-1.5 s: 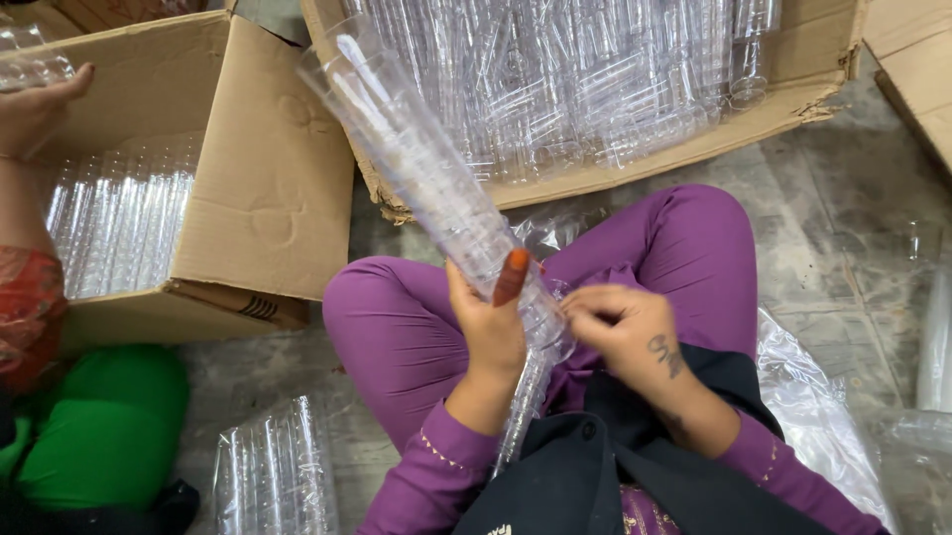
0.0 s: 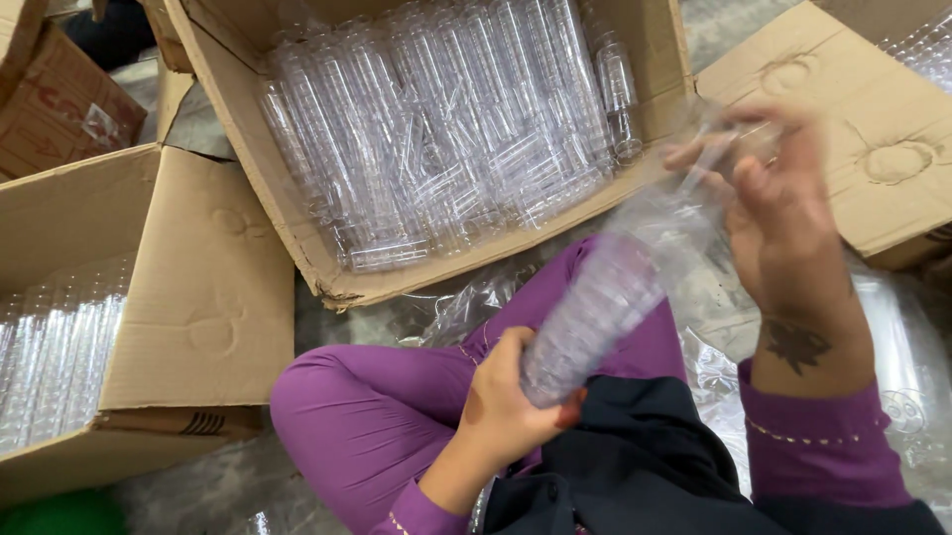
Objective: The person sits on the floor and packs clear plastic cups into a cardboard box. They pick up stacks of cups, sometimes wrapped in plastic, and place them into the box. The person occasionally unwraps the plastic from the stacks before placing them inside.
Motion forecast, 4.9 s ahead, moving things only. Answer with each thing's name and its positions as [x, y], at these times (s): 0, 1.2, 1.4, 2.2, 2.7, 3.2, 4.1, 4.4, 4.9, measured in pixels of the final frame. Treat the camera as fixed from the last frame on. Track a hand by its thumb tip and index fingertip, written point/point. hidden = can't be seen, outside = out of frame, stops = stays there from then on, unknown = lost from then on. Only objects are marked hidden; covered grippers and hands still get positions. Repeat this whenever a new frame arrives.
stack of clear plastic cups: [625, 275] [411, 247] [452, 256] [526, 331] [535, 313] [571, 312] [633, 188] [568, 388] [463, 450]
left hand: [580, 394]/[538, 339] [450, 338]/[476, 298] [461, 352]/[499, 305] [547, 394]/[519, 294] [560, 411]/[524, 303] [573, 430]/[537, 330] [398, 353]/[387, 312] [381, 399]/[364, 377] [465, 300]/[460, 299]
right hand: [713, 193]/[727, 107] [574, 309]/[608, 244] [548, 379]/[553, 305] [582, 396]/[620, 329] [577, 363]/[608, 308] [605, 342]/[636, 325] [626, 346]/[635, 291] [633, 336]/[617, 308] [589, 348]/[552, 304]

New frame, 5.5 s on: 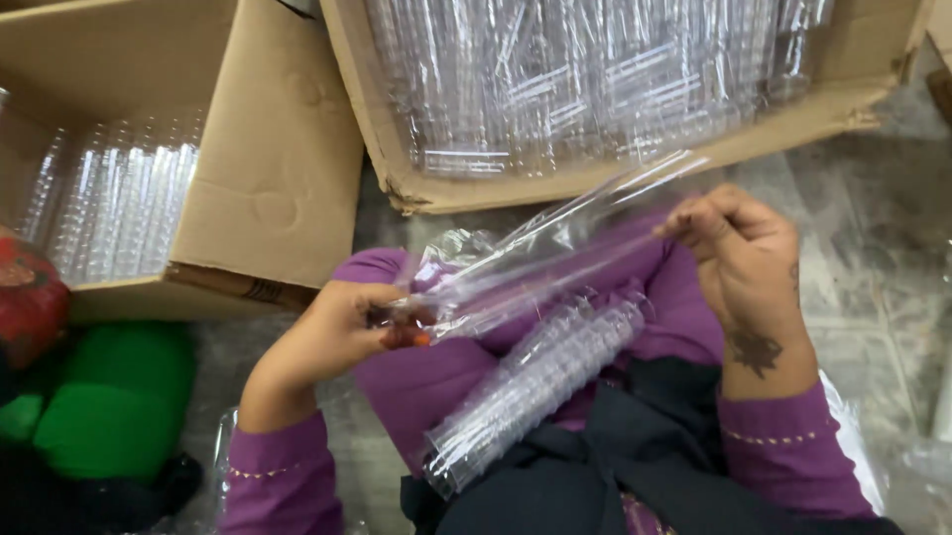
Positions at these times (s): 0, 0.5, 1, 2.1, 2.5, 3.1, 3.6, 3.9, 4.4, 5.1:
clear plastic bag: [543, 256] [580, 274] [550, 334] [591, 231] [619, 247] [638, 277] [616, 293] [646, 305] [639, 252] [477, 287]
left hand: [407, 340]/[423, 307] [405, 277]/[405, 261] [495, 391]/[515, 202] [493, 266]/[492, 250] [500, 264]/[494, 262] [532, 308]/[508, 308] [447, 278]/[427, 256] [340, 232]/[285, 179] [525, 332]/[508, 316] [326, 316]/[325, 316]
right hand: [704, 216]/[696, 219] [804, 205]/[787, 207] [576, 348]/[565, 360] [634, 184]/[658, 127] [545, 323]/[579, 283] [535, 350]/[559, 295] [544, 359]/[549, 353] [622, 406]/[627, 413] [591, 365]/[625, 307] [585, 322]/[569, 275]

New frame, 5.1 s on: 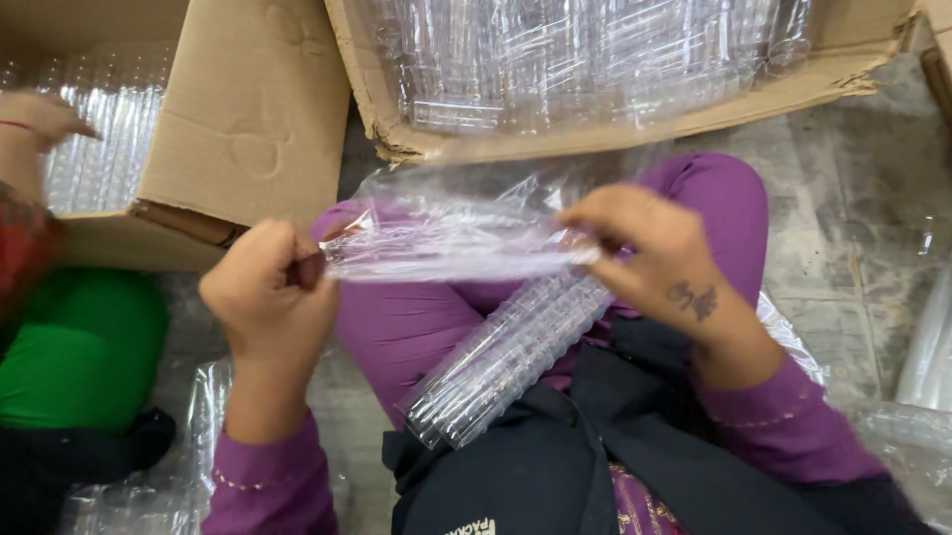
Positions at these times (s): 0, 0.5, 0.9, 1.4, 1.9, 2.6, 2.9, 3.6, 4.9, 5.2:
stack of clear plastic cups: [524, 357] [551, 366] [564, 280] [345, 291] [288, 308] [211, 422] [303, 362] [346, 410] hidden hidden
stack of clear plastic cups: [491, 345] [491, 345] [491, 345] [491, 345] [491, 345] [481, 351] [641, 320] [332, 399] hidden hidden
clear plastic bag: [469, 230] [475, 278] [452, 235] [210, 237] [365, 291] [270, 367] [393, 298] [383, 351] hidden hidden
stack of clear plastic cups: hidden hidden hidden hidden hidden hidden hidden hidden [542, 159] [494, 169]
left hand: [308, 256]/[307, 254] [379, 273]/[368, 255] [495, 263]/[498, 229] [418, 296]/[402, 267] [517, 333]/[506, 313] [311, 216]/[277, 215] [412, 100]/[401, 69] [481, 162]/[478, 139] [546, 189]/[531, 123] [519, 168]/[502, 147]
right hand: [578, 272]/[565, 222] [648, 347]/[626, 286] [628, 369]/[642, 284] [516, 364]/[513, 337] [508, 363]/[494, 332] [594, 323]/[567, 276] [724, 363]/[727, 283] [480, 362]/[448, 266] [552, 180]/[549, 141] [642, 51]/outside

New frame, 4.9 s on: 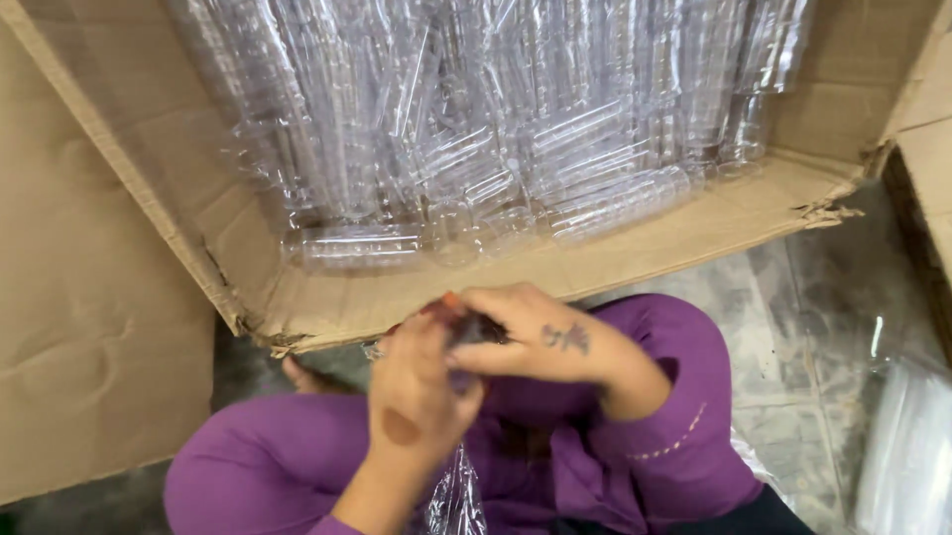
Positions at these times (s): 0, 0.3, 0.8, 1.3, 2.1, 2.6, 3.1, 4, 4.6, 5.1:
stack of clear plastic cups: [469, 339] [407, 368] [471, 285] [506, 297] [489, 333] [447, 331] [430, 325] [429, 334] [466, 386] [461, 324]
short stack of clear cups: [622, 204] [622, 204] [561, 203] hidden hidden hidden hidden hidden hidden hidden
clear plastic cup: hidden hidden hidden hidden hidden hidden hidden hidden [623, 267] [505, 221]
left hand: [477, 372]/[449, 313] [438, 377]/[418, 323] [504, 318]/[467, 247] [504, 329]/[515, 294] [471, 285]/[526, 292] [405, 269]/[495, 281] [405, 257]/[460, 272] [422, 282]/[449, 283] [489, 352]/[504, 311] [427, 302]/[502, 301]
right hand: [483, 364]/[477, 301] [580, 163]/[631, 109] [613, 195]/[634, 127] [565, 288]/[543, 191] [544, 283]/[522, 211] [612, 166]/[637, 140] [505, 229]/[513, 211] [552, 187]/[600, 131] [631, 218]/[614, 219] [492, 234]/[489, 218]

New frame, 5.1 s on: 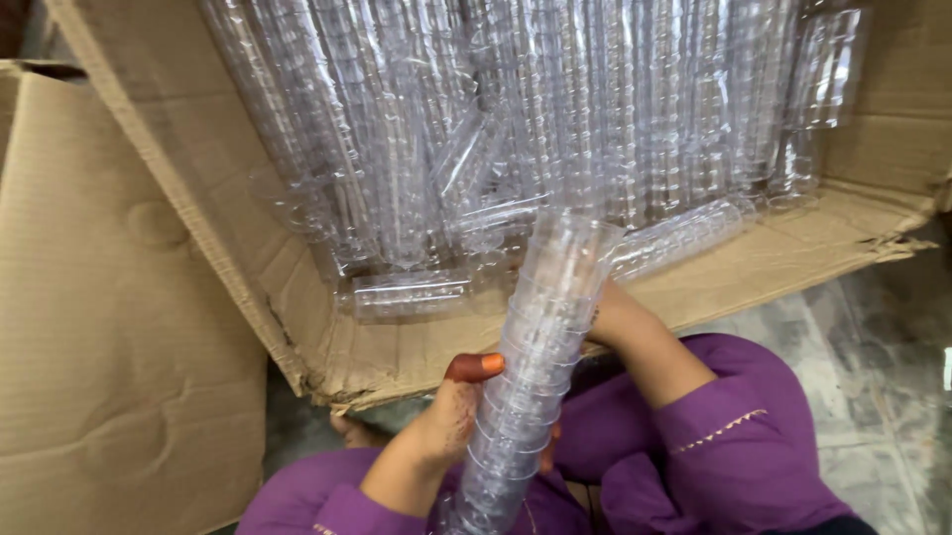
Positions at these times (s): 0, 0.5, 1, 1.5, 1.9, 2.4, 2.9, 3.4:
stack of clear plastic cups: [528, 379] [550, 376] [545, 360] [548, 397] [546, 396] [553, 405] [557, 363] [561, 362]
clear plastic cup: hidden [676, 159] [587, 247] [771, 211] [698, 305] [693, 217] [606, 253] [592, 262]
left hand: [494, 357]/[566, 351] [530, 366]/[565, 347] [528, 361]/[526, 278] [534, 370]/[554, 295] [529, 367]/[557, 300] [541, 376]/[566, 310] [532, 361]/[538, 298] [558, 360]/[518, 278]
right hand: [540, 277]/[534, 260] [730, 171]/[706, 182] [612, 265]/[610, 217] [818, 196]/[755, 157] [696, 353]/[647, 270] [777, 165]/[693, 171] [606, 279]/[590, 192] [583, 310]/[564, 219]

